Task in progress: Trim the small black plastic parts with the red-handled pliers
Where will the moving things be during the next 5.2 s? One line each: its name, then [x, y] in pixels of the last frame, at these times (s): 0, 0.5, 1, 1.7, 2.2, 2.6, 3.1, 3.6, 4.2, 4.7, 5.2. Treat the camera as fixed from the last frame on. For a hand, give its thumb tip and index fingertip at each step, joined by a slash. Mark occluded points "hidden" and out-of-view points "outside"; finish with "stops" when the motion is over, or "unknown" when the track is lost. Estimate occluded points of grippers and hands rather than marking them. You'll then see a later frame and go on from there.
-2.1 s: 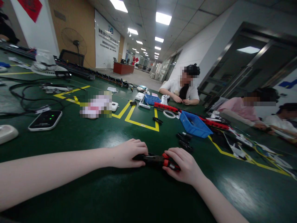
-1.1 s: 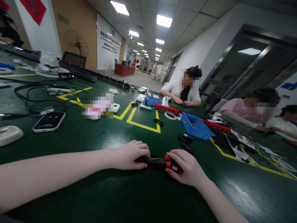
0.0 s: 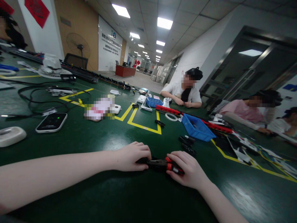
right hand: [168, 168]/[167, 156] [168, 168]/[166, 155] [168, 169]/[166, 156] [168, 169]/[166, 155] [167, 169]/[166, 156] [167, 169]/[166, 156] [170, 169]/[168, 156] [170, 169]/[167, 156] [173, 161]/[166, 156] stops

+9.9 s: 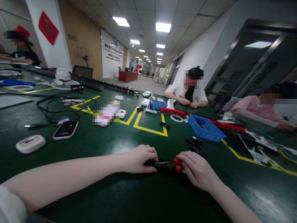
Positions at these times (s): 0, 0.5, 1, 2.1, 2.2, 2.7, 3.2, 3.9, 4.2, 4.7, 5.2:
right hand: [183, 162]/[176, 158] [182, 163]/[175, 160] [183, 162]/[176, 159] [183, 163]/[176, 159] [182, 163]/[175, 160] [176, 169]/[174, 158] stops

